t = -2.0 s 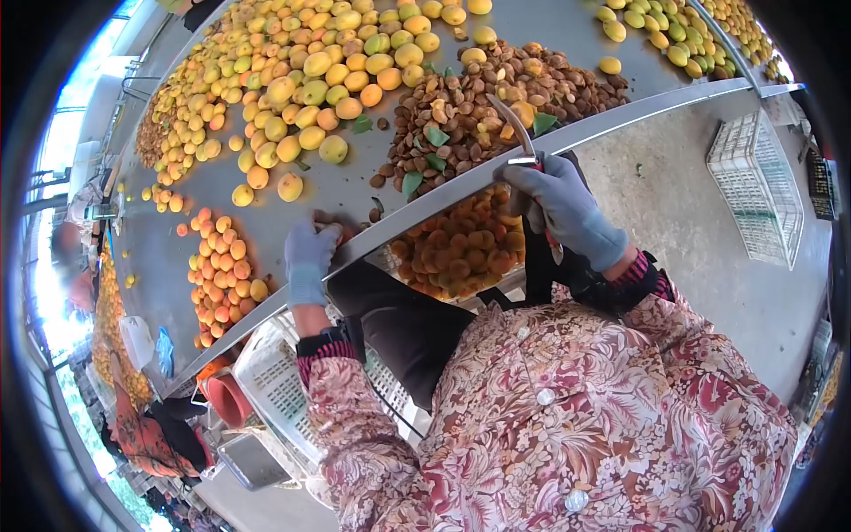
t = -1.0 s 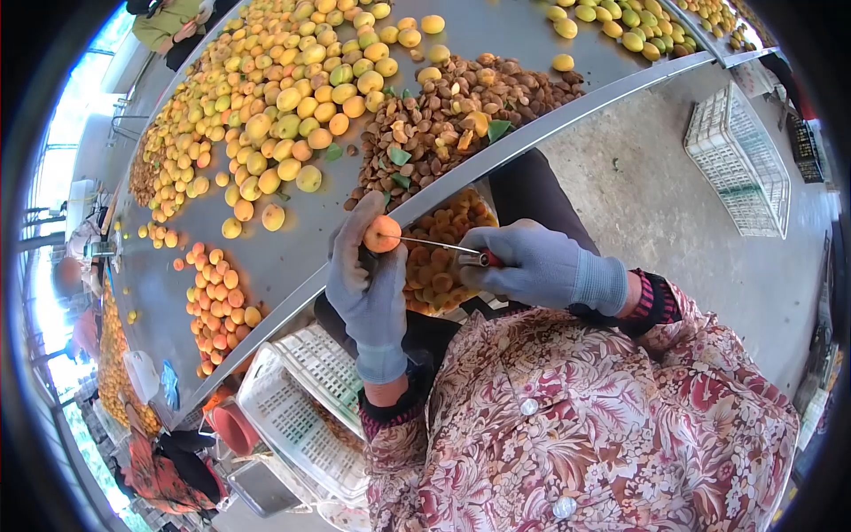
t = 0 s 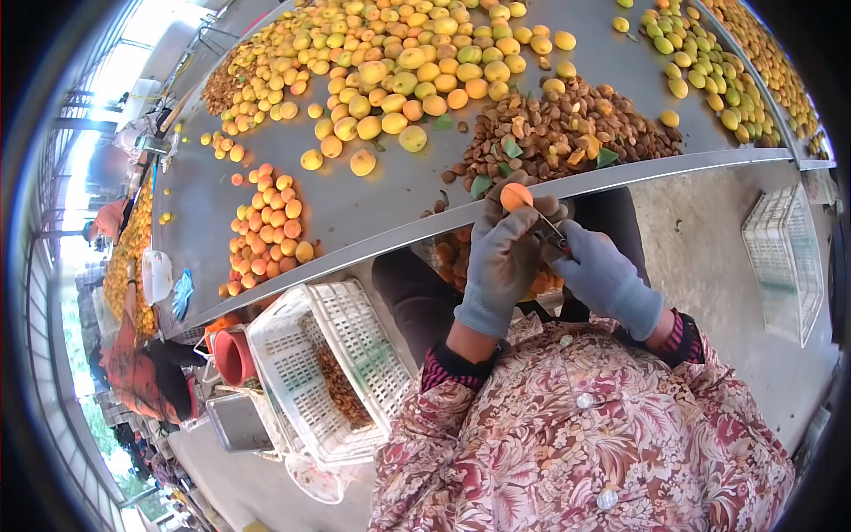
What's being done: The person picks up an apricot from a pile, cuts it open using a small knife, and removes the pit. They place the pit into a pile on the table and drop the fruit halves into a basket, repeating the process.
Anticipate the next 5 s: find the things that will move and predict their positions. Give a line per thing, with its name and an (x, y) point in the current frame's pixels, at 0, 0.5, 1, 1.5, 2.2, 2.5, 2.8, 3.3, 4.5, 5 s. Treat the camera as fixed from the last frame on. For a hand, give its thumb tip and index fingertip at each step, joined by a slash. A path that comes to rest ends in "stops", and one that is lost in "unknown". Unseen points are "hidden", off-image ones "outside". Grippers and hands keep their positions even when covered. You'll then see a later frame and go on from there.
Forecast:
curved knife with red handle: (556, 233) (547, 237) (604, 206) (592, 194) (601, 189) (617, 191) (620, 193) (601, 208) (606, 151) (626, 158)
small orange apricot: (516, 198) (524, 199) (528, 212) (571, 235) (548, 206) (561, 207) (557, 212) (545, 215) (622, 489) (550, 327)
left hand: (513, 203)/(519, 179) (494, 192)/(558, 198) (527, 209)/(545, 211) (589, 254)/(568, 203) (560, 217)/(546, 187) (568, 226)/(544, 185) (544, 226)/(533, 183) (543, 234)/(531, 192) (615, 506)/(639, 459) outside
right hand: (547, 253)/(565, 251) (543, 254)/(559, 247) (581, 210)/(566, 210) (579, 209)/(561, 227) (563, 193)/(557, 197) (589, 187)/(573, 193) (596, 195)/(573, 198) (566, 227)/(564, 208) (585, 166)/(582, 153) (603, 158)/(596, 151)

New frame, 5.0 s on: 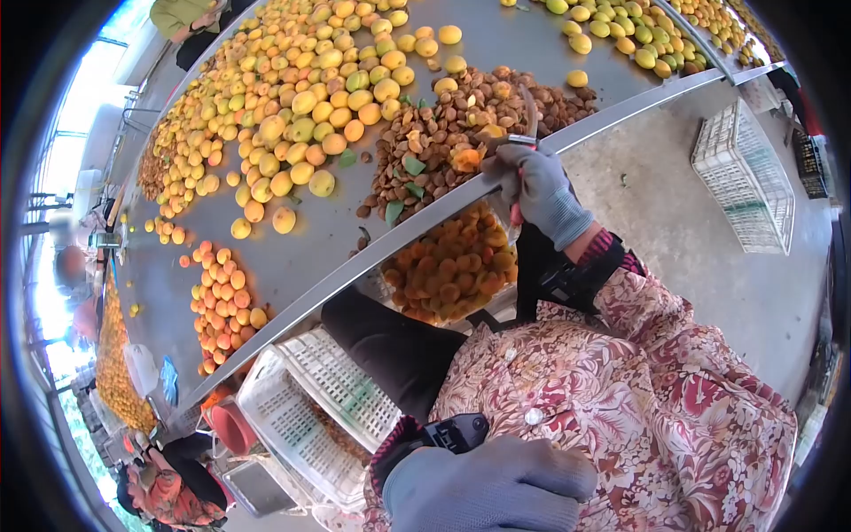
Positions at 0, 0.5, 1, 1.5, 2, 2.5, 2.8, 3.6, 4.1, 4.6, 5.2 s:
curved knife with red handle: (528, 138) (452, 150) (452, 145) (455, 150) (459, 122) (408, 194) (437, 191) (437, 240) (551, 153) (584, 115) (572, 113)
small orange apricot: (420, 375) (375, 281) (354, 232) (398, 234) (409, 238) (368, 295) (305, 477) hidden hidden hidden (445, 172)
torn orange apricot piece: (465, 158) (459, 166) (453, 173) (447, 180) (453, 157) hidden hidden hidden hidden hidden hidden
left hand: outside outside (353, 257)/(353, 220) (386, 230)/(395, 207) (381, 226)/(407, 198) (340, 287)/(351, 266) (291, 486)/(289, 470) (278, 479)/(291, 469) outside outside/(765, 473) (376, 145)/(460, 133)
right hand: (503, 147)/(495, 142) (468, 167)/(468, 152) (470, 157)/(460, 140) (453, 170)/(449, 159) (440, 148)/(441, 153) (409, 228)/(383, 212) (405, 178)/(398, 181) (406, 200)/(390, 202) (529, 148)/(511, 156) (560, 110)/(544, 116) (556, 108)/(537, 117)

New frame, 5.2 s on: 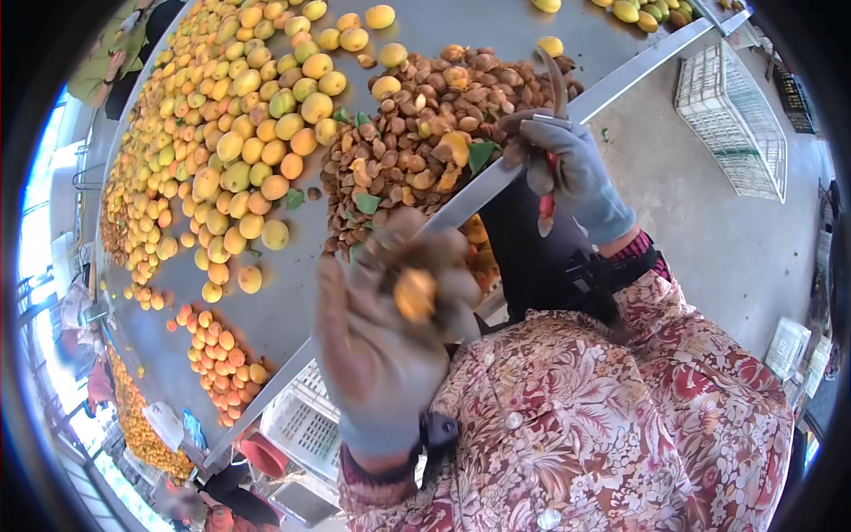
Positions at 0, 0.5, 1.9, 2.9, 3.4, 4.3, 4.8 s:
curved knife with red handle: (556, 126) (555, 126) (530, 142) (543, 292) (631, 263) (481, 144) (492, 215)
small orange apricot: (414, 294) (366, 238) hidden hidden hidden hidden hidden
yellow apricot: (249, 279) (249, 279) (276, 283) (379, 342) (417, 340) (412, 275) (379, 322)
left hand: (325, 271)/(421, 234) (322, 232)/(365, 192) (272, 291)/(257, 267) (413, 351)/(340, 305) (455, 347)/(391, 303) (441, 282)/(391, 244) (399, 342)/(348, 272)
right hand: (535, 122)/(512, 136) (532, 125)/(505, 131) (532, 154)/(539, 139) (528, 319)/(523, 320) (561, 299)/(493, 291) (477, 91)/(458, 110) (478, 245)/(471, 248)

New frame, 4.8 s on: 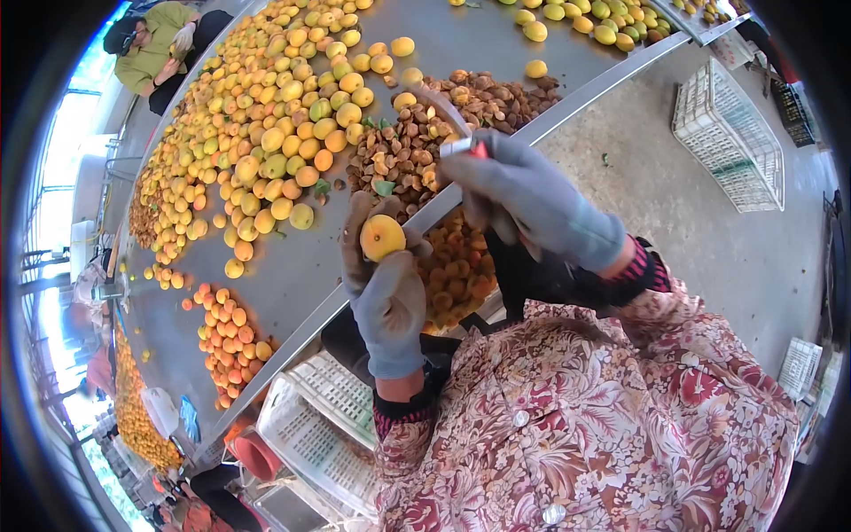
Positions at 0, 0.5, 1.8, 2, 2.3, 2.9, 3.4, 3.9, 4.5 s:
curved knife with red handle: (468, 142) (464, 268) (450, 259) (456, 265) (455, 269) (462, 251) (452, 252) (456, 194) (412, 191)
yellow apricot: (382, 238) (371, 247) (406, 234) (395, 231) (396, 237) (411, 227) (414, 227) (403, 245) hidden
left hand: (396, 257)/(363, 201) (381, 268)/(343, 216) (378, 243)/(419, 220) (365, 236)/(421, 213) (364, 236)/(418, 229) (387, 240)/(414, 206) (381, 227)/(439, 210) (369, 249)/(408, 243) (405, 224)/(386, 206)
right hand: (457, 157)/(457, 175) (456, 295)/(480, 295) (448, 283)/(470, 271) (455, 286)/(475, 272) (458, 290)/(477, 270) (462, 275)/(478, 259) (455, 274)/(470, 252) (434, 221)/(434, 230) (380, 199)/(395, 227)

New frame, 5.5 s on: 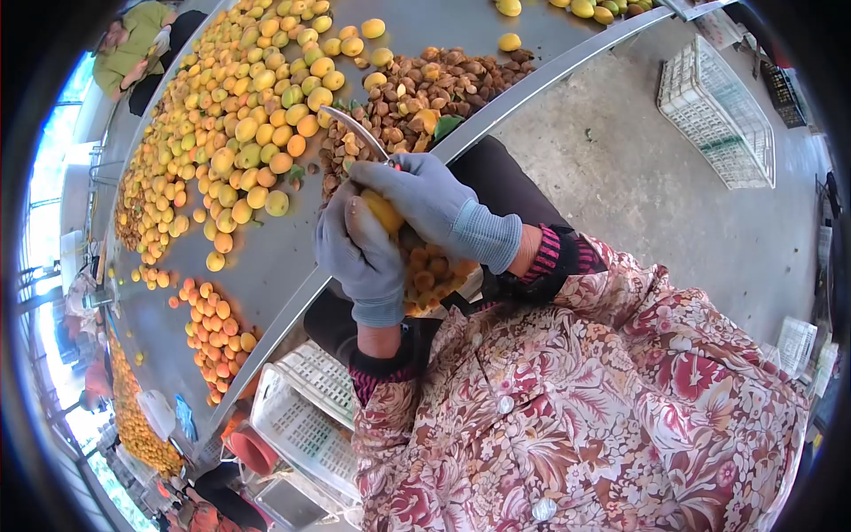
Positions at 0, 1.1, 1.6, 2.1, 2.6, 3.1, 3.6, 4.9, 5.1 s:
curved knife with red handle: (386, 160) (395, 145) (388, 167) (386, 149) (383, 137) (376, 156) (383, 160) (378, 166) (379, 158)
yellow apricot: (380, 210) (378, 196) (371, 207) (368, 197) (365, 188) (359, 208) (375, 213) (360, 211) (355, 200)
left hand: (347, 203)/(351, 185) (376, 200)/(340, 166) (388, 204)/(352, 187) (380, 188)/(347, 175) (345, 185)/(329, 166) (359, 210)/(330, 176) (390, 224)/(335, 176) (391, 208)/(346, 196) (371, 192)/(350, 200)
right hand: (358, 166)/(366, 192) (370, 148)/(367, 179) (355, 174)/(361, 204) (355, 159)/(369, 174) (357, 143)/(353, 168) (353, 166)/(344, 192) (351, 165)/(347, 196) (351, 181)/(361, 208) (351, 172)/(358, 201)

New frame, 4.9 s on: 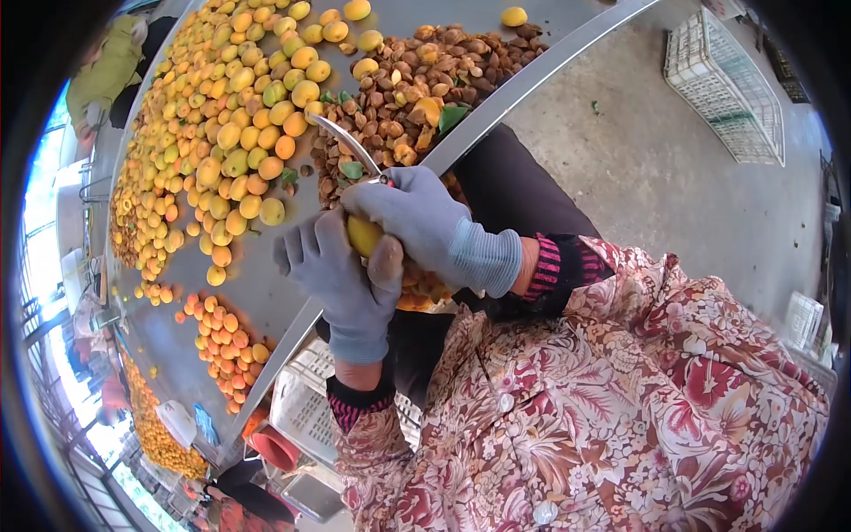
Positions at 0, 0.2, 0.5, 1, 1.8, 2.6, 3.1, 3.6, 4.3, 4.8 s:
curved knife with red handle: (379, 176) (379, 168) (365, 163) (415, 193) (422, 167) (466, 95) (423, 101) (446, 95) (437, 91) (425, 87)
yellow apricot: (364, 233) (357, 221) (351, 232) (341, 248) (367, 275) (407, 254) (365, 193) (331, 198) hidden hidden
left hand: (400, 233)/(346, 218) (375, 215)/(351, 220) (345, 203)/(341, 191) (321, 221)/(362, 227) (407, 271)/(340, 244) (429, 241)/(384, 220) (377, 172)/(367, 164) (319, 192)/(341, 176) (241, 255)/(231, 240) (184, 249)/(184, 250)
right hand: (349, 198)/(364, 223) (348, 190)/(360, 218) (337, 183)/(352, 193) (384, 147)/(379, 189) (388, 183)/(369, 195) (406, 87)/(371, 83) (410, 59)/(395, 62) (420, 63)/(396, 68) (419, 96)/(389, 115) (416, 95)/(377, 117)

